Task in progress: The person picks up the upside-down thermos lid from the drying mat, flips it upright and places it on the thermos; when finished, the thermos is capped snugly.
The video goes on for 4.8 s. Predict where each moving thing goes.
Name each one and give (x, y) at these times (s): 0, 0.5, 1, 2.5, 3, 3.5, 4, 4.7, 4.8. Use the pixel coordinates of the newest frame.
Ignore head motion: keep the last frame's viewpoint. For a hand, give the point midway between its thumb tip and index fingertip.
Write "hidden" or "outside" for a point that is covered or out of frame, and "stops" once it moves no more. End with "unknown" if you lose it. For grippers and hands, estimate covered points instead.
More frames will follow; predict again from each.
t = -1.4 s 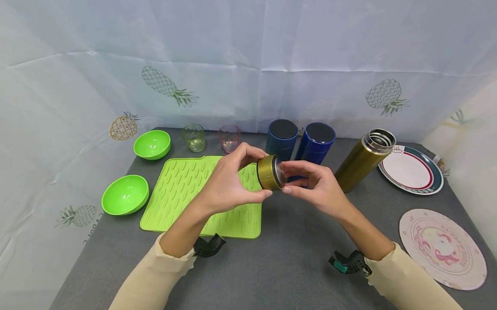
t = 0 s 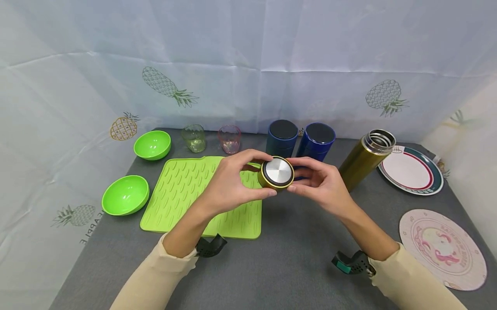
gold thermos lid with silver top: (276, 173) (279, 176) (285, 176) (347, 143) (348, 144) (346, 146) (350, 155) (356, 166) (358, 167)
gold thermos body: (361, 163) (361, 163) (361, 163) (361, 163) (360, 167) (359, 169) (359, 181) (360, 192) (360, 192)
left hand: (274, 177) (278, 182) (285, 182) (350, 147) (351, 148) (348, 150) (353, 159) (360, 172) (361, 173)
right hand: (289, 177) (291, 180) (300, 180) (405, 146) (379, 150) (375, 154) (372, 170) (370, 182) (370, 184)

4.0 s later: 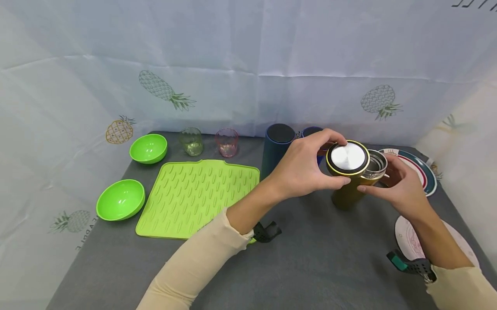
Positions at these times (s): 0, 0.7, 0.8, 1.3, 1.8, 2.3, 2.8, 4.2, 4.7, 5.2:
gold thermos lid with silver top: (347, 159) (354, 170) (355, 171) (359, 174) (359, 177) (356, 177) (350, 177) (342, 178) (337, 180) (335, 179)
gold thermos body: (356, 184) (357, 196) (358, 196) (357, 200) (352, 206) (351, 205) (347, 204) (342, 203) stops
left hand: (350, 163) (357, 176) (358, 177) (363, 180) (362, 184) (357, 185) (356, 184) (351, 185) (342, 187) (344, 186)
right hand: (369, 173) (366, 186) (366, 188) (363, 189) (361, 190) (359, 191) (355, 189) (349, 190) (345, 190) (343, 190)

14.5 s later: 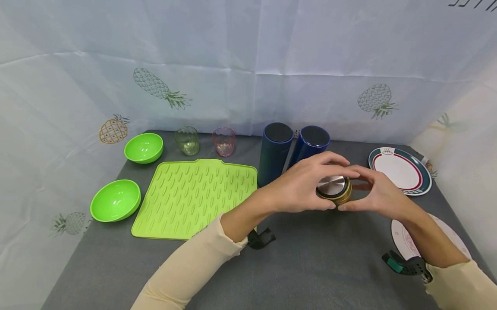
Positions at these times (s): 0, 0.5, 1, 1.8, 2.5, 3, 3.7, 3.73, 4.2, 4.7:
left hand: (348, 191) (346, 189) (341, 195) (342, 193) (346, 187) (341, 197) (346, 186) (346, 186) (342, 192) (340, 198)

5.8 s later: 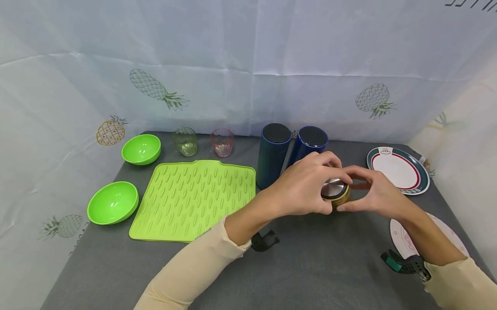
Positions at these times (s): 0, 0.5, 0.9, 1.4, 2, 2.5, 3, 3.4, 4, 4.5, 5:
gold thermos lid with silver top: (334, 187) (332, 187) (331, 188) (333, 187) (333, 188) (333, 189) (331, 189) (335, 185) (351, 164) (363, 144) (368, 146)
gold thermos body: (337, 204) (334, 205) (333, 206) (341, 202) (339, 204) (335, 206) (333, 206) (336, 204) (343, 189) (344, 172) (346, 172)
left hand: (343, 196) (336, 198) (334, 199) (345, 193) (344, 194) (341, 201) (340, 201) (342, 196) (338, 189) (301, 198) (263, 191)
right hand: (338, 193) (339, 194) (339, 195) (338, 193) (338, 194) (338, 195) (338, 194) (340, 192) (352, 177) (361, 158) (365, 156)

